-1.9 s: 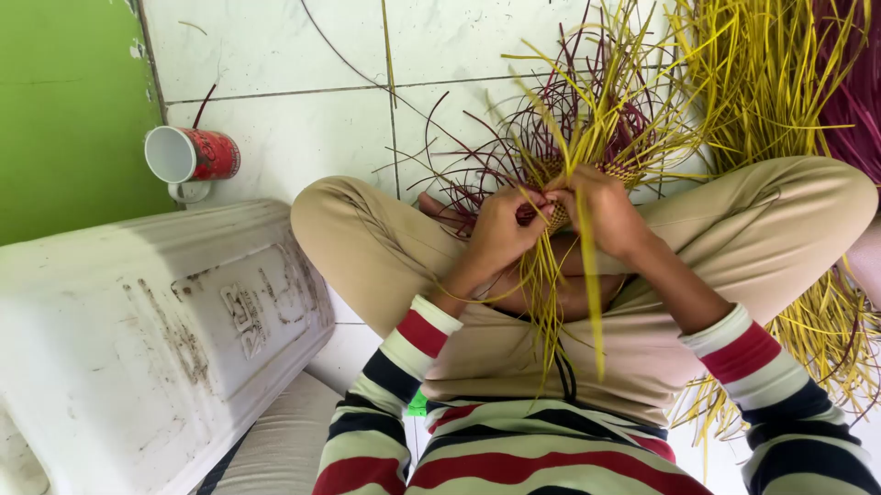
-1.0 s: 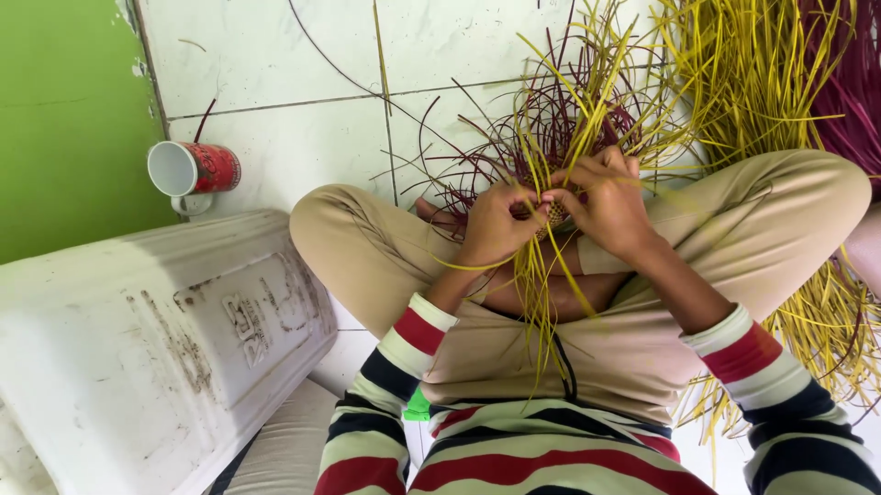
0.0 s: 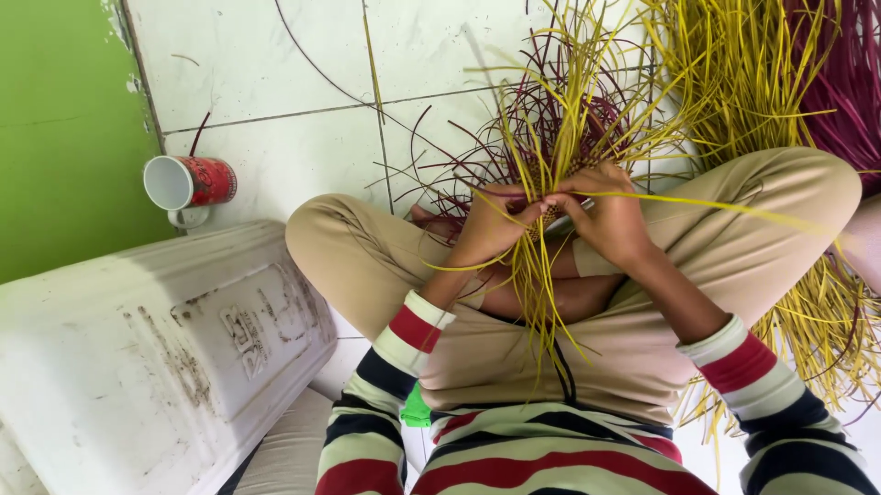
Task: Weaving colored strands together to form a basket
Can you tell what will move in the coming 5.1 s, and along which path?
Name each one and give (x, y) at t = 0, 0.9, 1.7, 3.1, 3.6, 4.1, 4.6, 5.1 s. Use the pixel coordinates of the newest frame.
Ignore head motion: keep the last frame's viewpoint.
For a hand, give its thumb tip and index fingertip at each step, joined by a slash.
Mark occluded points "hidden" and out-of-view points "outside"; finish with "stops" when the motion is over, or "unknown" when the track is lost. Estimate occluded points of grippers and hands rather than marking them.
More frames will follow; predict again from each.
partly woven yellow and maroon basket: (562, 184) (561, 177) (560, 178) (567, 153) (564, 154) (566, 159) (570, 172) (564, 167)
left hand: (548, 199)/(531, 219) (548, 199)/(545, 201) (553, 200)/(551, 196) (560, 188)/(549, 174) (558, 189)/(545, 173) (558, 185)/(553, 181) (552, 207)/(546, 185) (527, 192)/(532, 180)
right hand: (546, 198)/(555, 193) (553, 215)/(554, 215) (556, 212)/(558, 209) (569, 181)/(567, 170) (568, 190)/(560, 179) (564, 198)/(567, 191) (494, 237)/(487, 233) (514, 388)/(486, 379)

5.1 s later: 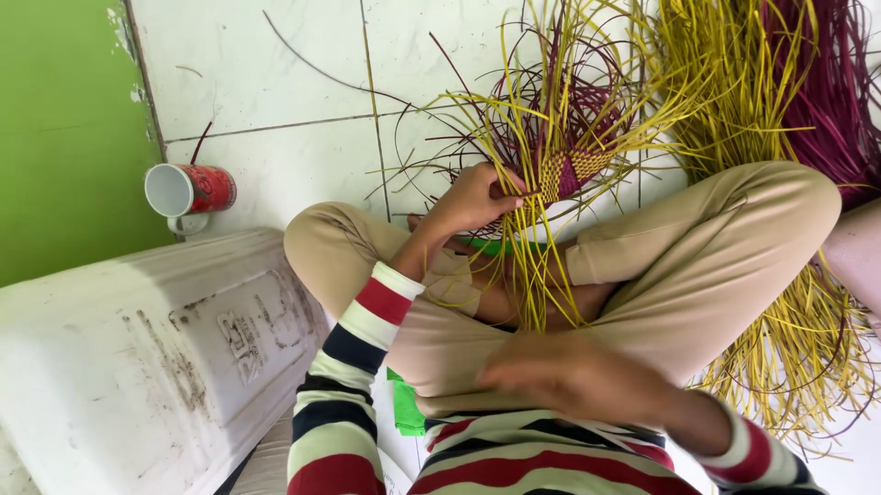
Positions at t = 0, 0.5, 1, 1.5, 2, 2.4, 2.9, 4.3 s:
left hand: (522, 203)/(526, 191) (507, 198)/(507, 196) (527, 201)/(528, 195) (536, 209)/(527, 200) (530, 193)/(529, 193) (540, 198)/(533, 205) (549, 207)/(531, 208) (536, 197)/(539, 196)
right hand: (508, 392)/(480, 383) (548, 217)/(532, 189) (530, 191)/(538, 189) (531, 186)/(539, 189) (544, 215)/(533, 213) (538, 187)/(541, 181) (544, 183)/(545, 184) (541, 199)/(546, 193)

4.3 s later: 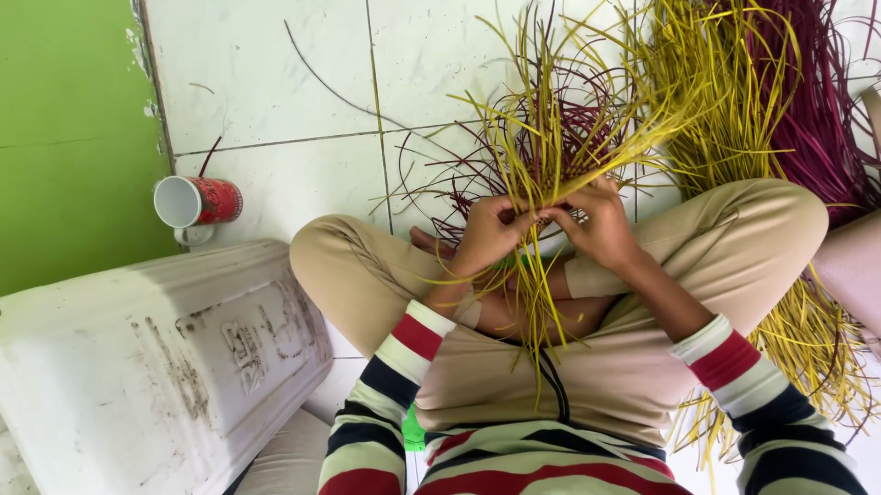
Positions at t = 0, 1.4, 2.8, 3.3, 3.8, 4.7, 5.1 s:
left hand: (537, 210)/(540, 209) (544, 213)/(540, 208) (542, 224)/(544, 213) (522, 210)/(517, 205) (509, 213)/(507, 210) (529, 220)/(524, 213) (518, 217)/(521, 213)
right hand: (542, 212)/(546, 206) (525, 277)/(514, 281) (501, 279)/(490, 273) (521, 247)/(508, 241) (527, 230)/(513, 211) (531, 205)/(528, 203) (527, 224)/(524, 220)

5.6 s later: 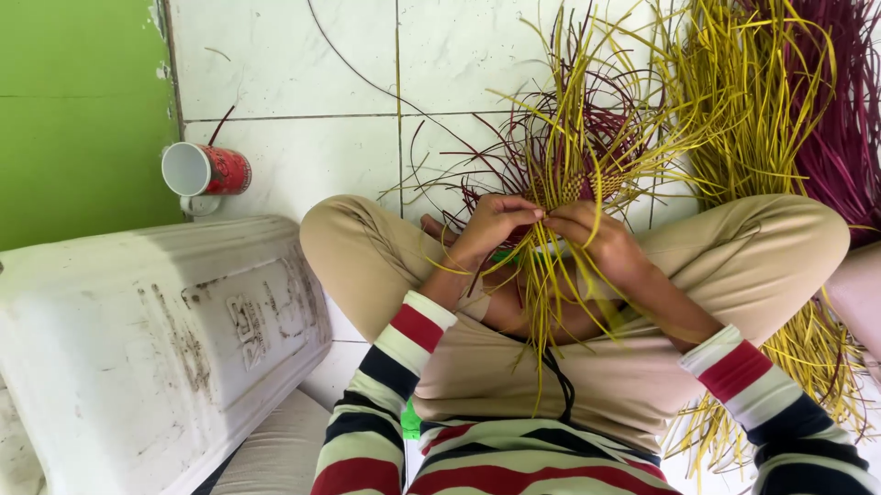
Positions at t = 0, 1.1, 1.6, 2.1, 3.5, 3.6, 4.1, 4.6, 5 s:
left hand: (541, 215)/(542, 212) (556, 213)/(555, 214) (555, 209)/(556, 210) (559, 209)/(561, 209) (568, 216)/(553, 224) (568, 212)/(557, 219) (559, 214)/(558, 215) (563, 207)/(560, 212) (564, 203)/(560, 204)
right hand: (556, 233)/(547, 227) (558, 204)/(559, 195) (570, 229)/(563, 224) (567, 214)/(568, 214) (568, 203)/(569, 202) (571, 204)/(569, 201) (575, 222)/(569, 225) (567, 204)/(566, 202) (545, 246)/(573, 211)

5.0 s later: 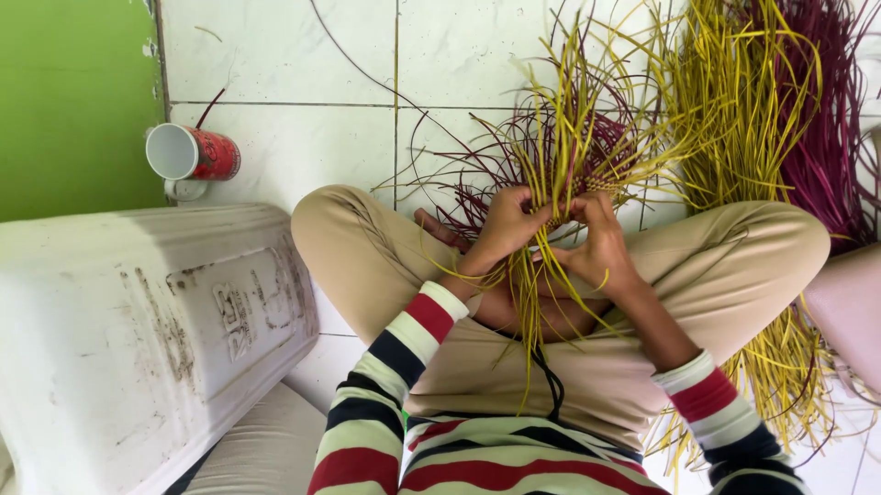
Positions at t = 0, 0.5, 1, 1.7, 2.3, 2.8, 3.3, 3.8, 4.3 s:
partly woven yellow and maroon basket: (573, 187) (584, 187) (586, 192) (597, 209) (589, 191) stops
single maroon strand: (369, 77) (369, 77) (385, 90) (401, 104) (360, 115) (432, 117) (403, 149) (436, 113) (413, 107)
left hand: (560, 203)/(556, 204) (570, 200)/(564, 196) (570, 187)/(564, 200) (600, 249)/(585, 238) (435, 130)/(440, 124) (424, 129)/(417, 123) (445, 135)/(443, 132) (446, 113)/(445, 116) (405, 84)/(419, 69)
right hand: (540, 245)/(568, 211) (605, 238)/(592, 232) (527, 269)/(547, 255) (461, 121)/(454, 120) (453, 132)/(445, 137) (466, 125)/(461, 121) (453, 134)/(455, 133) (453, 116)/(461, 116) (498, 62)/(499, 16)

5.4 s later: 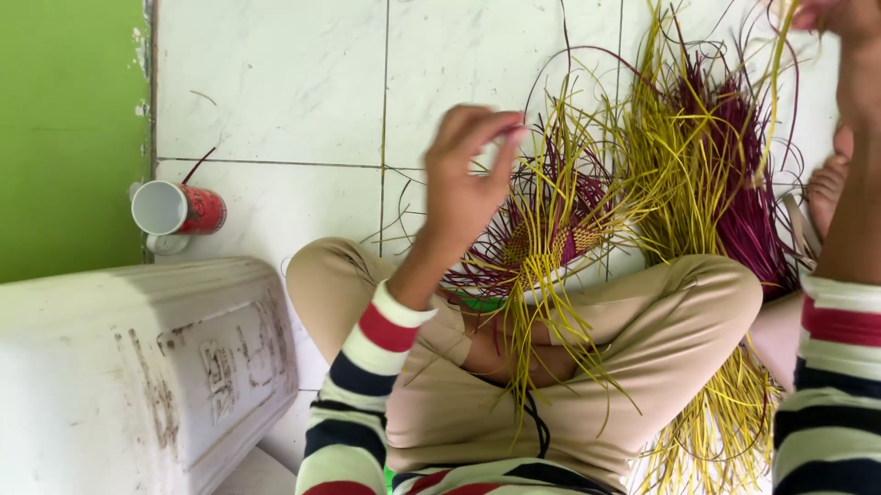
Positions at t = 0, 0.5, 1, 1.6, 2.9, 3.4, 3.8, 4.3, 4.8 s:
single maroon strand: (507, 132) (572, 82) (574, 163) (577, 277) (550, 278) (556, 285) (561, 291) (561, 310) (555, 292)
long yellow strand: (778, 55) (638, 49) (733, 187) (673, 250) (593, 265) (630, 228) (584, 288) (584, 274) (585, 284)
short curved yellow strand: hidden hidden (433, 73) (431, 93) stops
left hand: (520, 133)/(519, 110) (601, 82)/(590, 87) (597, 139)/(606, 111) (598, 284)/(598, 277) (569, 285)/(571, 285) (501, 279)/(527, 279) (553, 300)/(558, 257) (553, 316)/(568, 267) (571, 303)/(582, 275)
right hand: outside/(803, 12) (863, 119)/(874, 91) (847, 187)/(821, 191) (761, 221)/(754, 218) (641, 216)/(633, 218) (842, 159)/(841, 165) (597, 294)/(589, 287) (597, 271)/(590, 268) (603, 287)/(596, 277)

